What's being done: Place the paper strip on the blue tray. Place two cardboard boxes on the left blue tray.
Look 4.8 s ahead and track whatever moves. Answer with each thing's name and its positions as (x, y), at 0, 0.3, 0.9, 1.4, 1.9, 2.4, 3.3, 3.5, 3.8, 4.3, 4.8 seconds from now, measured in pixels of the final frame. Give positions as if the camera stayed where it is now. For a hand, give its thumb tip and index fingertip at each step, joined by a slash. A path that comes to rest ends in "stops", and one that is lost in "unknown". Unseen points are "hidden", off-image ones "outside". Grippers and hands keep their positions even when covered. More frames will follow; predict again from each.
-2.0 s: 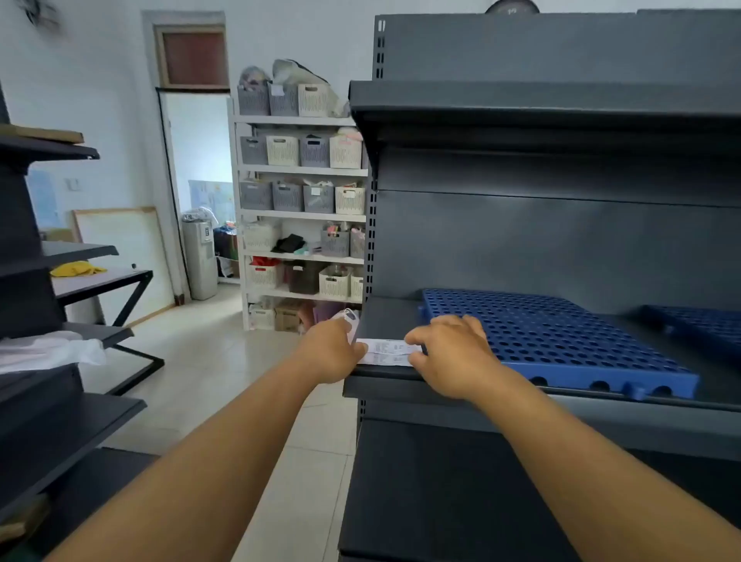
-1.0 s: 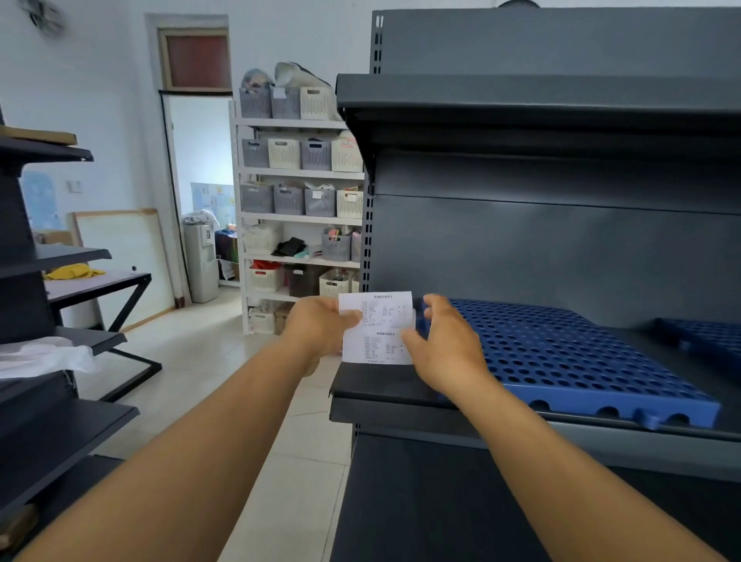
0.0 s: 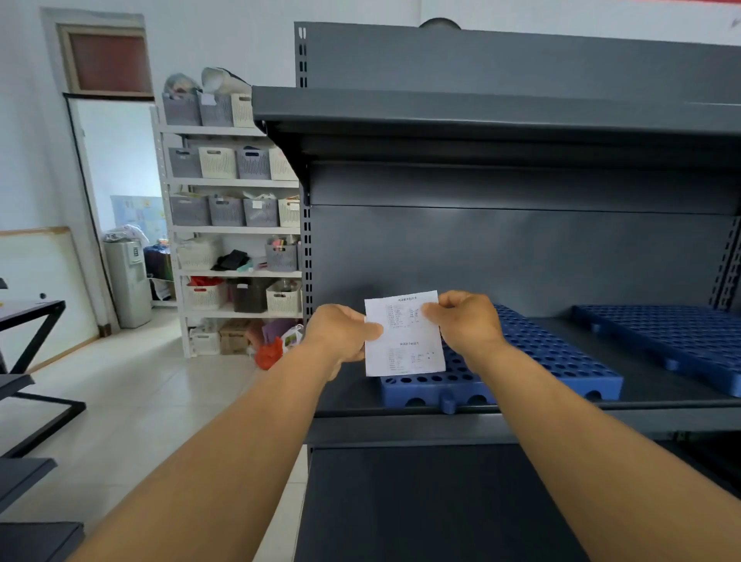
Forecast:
white printed paper strip: (401, 313) (410, 327) (429, 317) (514, 315) (694, 331) outside outside stops
left hand: (377, 330)/(371, 329) (393, 353)/(374, 328) (403, 339)/(388, 326) (477, 306)/(482, 314) (661, 322)/(653, 318) (709, 337)/(732, 346) outside outside outside outside outside
right hand: (425, 305)/(423, 311) (434, 321)/(434, 327) (455, 307)/(453, 313) (545, 308)/(550, 316) (735, 314)/(734, 322) outside outside outside outside outside outside

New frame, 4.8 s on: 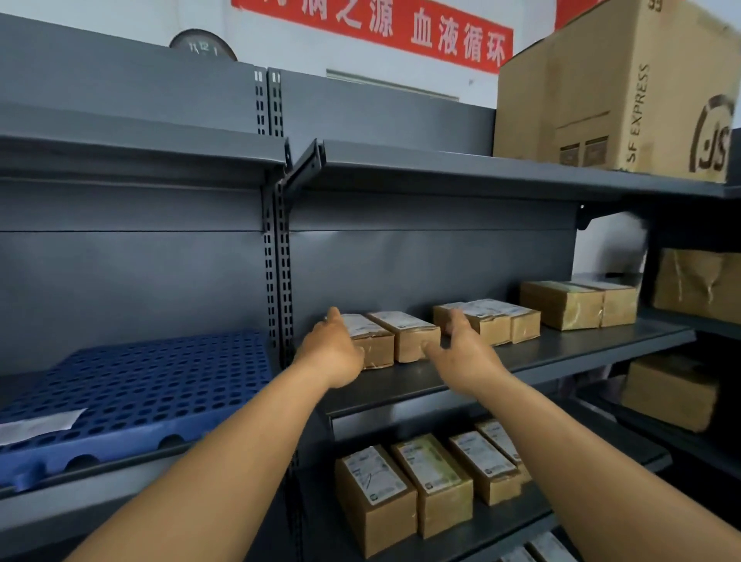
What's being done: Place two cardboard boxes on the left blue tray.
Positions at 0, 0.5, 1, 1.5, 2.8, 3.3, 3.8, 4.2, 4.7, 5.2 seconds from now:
small labeled cardboard box: (365, 340) (363, 340) (360, 336) (355, 312) outside hidden outside outside outside outside
small labeled cardboard box: (405, 335) (400, 332) (401, 333) (399, 312) outside outside outside outside outside outside
left hand: (357, 345)/(329, 301) (364, 324)/(344, 325) (362, 326)/(356, 328) (363, 326)/(337, 303) outside unknown
right hand: (424, 340)/(449, 303) (412, 313)/(443, 300) (410, 312)/(419, 320) (409, 311)/(416, 300) outside/(53, 294) outside outside outside outside outside

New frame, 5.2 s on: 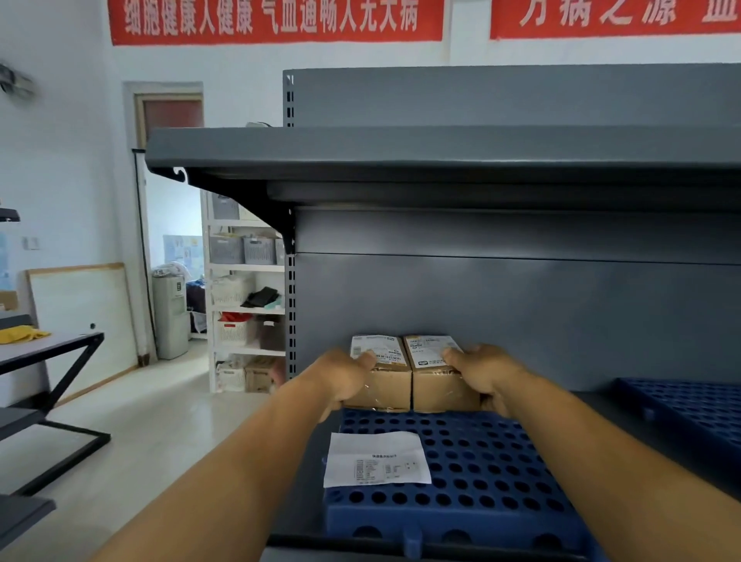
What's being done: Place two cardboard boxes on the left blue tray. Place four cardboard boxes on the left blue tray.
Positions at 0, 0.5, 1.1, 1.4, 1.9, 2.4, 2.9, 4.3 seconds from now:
left hand: (372, 346)/(353, 362) (382, 384)/(358, 348) (399, 352)/(376, 315) (507, 350)/(468, 297) outside outside outside outside
right hand: (439, 347)/(447, 361) (429, 390)/(451, 349) (435, 371)/(473, 330) (500, 348)/(545, 321) outside outside outside outside

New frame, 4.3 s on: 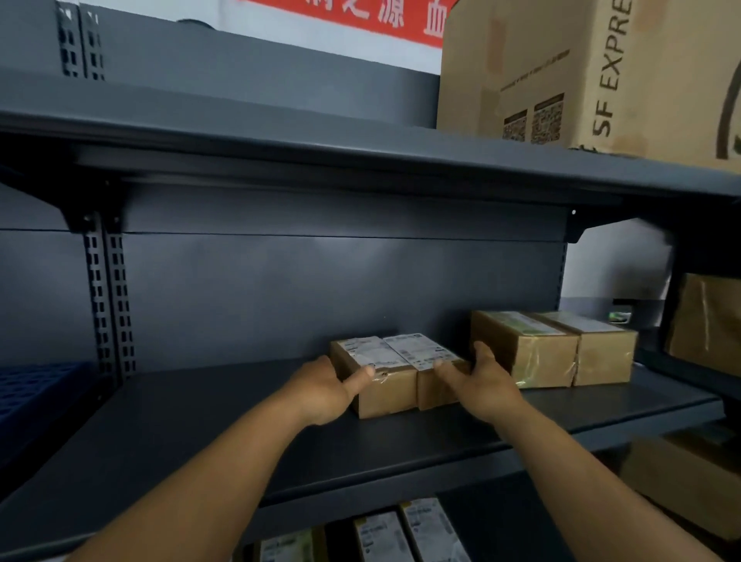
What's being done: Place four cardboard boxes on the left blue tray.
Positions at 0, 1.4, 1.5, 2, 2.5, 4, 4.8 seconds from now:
small labeled cardboard box: (375, 374) (202, 335) (135, 339) outside hidden hidden hidden
small labeled cardboard box: (428, 369) (284, 333) (232, 338) outside outside outside outside
left hand: (376, 364)/(345, 356) (170, 362)/(171, 330) (80, 370)/(89, 333) unknown
right hand: (434, 357)/(476, 336) (290, 344)/(304, 327) (235, 349)/(254, 331) outside unknown

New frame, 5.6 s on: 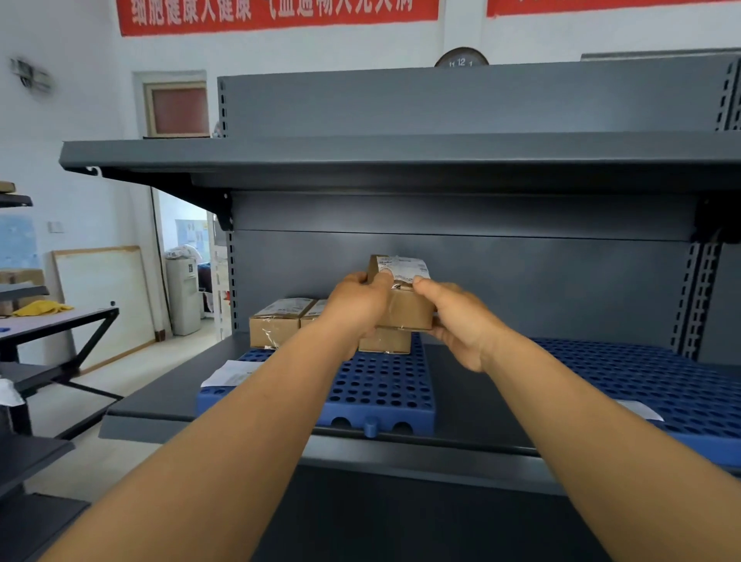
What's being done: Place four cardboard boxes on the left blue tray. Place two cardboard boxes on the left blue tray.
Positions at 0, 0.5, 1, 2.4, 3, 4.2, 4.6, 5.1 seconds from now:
small labeled cardboard box: (402, 292) (392, 301) (388, 297) hidden hidden hidden hidden (358, 292)
left hand: (386, 265)/(372, 272) (376, 295)/(360, 289) (374, 315)/(362, 268) outside outside outside outside outside
right hand: (409, 281)/(409, 288) (397, 310)/(404, 298) (406, 314)/(421, 287) outside outside outside outside outside

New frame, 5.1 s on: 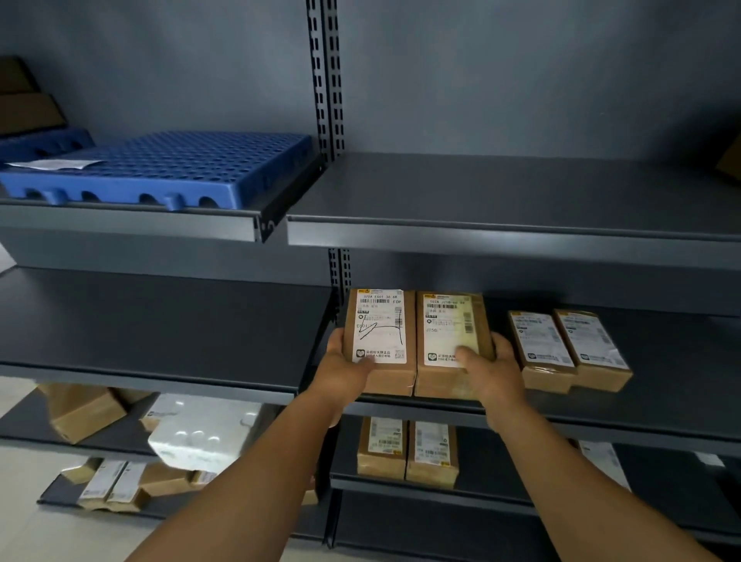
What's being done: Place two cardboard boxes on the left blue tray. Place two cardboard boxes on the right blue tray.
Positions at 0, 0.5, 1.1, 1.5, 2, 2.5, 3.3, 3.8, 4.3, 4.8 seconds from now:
cardboard box with scribbled label: (381, 341) (221, 415) outside outside (27, 64) (81, 93) (0, 78) hidden hidden hidden
cardboard box with yellow-stained label: (453, 344) (382, 384) (174, 246) (121, 74) (170, 87) (188, 106) (183, 107) (183, 107) hidden hidden
left hand: (371, 356)/(359, 330) (211, 443)/(202, 382) outside outside (5, 42)/outside (72, 99)/(83, 71) (148, 135)/(152, 61) (419, 276)/(444, 172) outside outside
right hand: (458, 348)/(482, 332) (374, 423)/(427, 386) (108, 267)/(177, 225) (70, 50)/(131, 27) (137, 43)/(192, 51) (170, 93)/(213, 63) (164, 107)/(243, 69) (530, 293)/(645, 199) outside outside

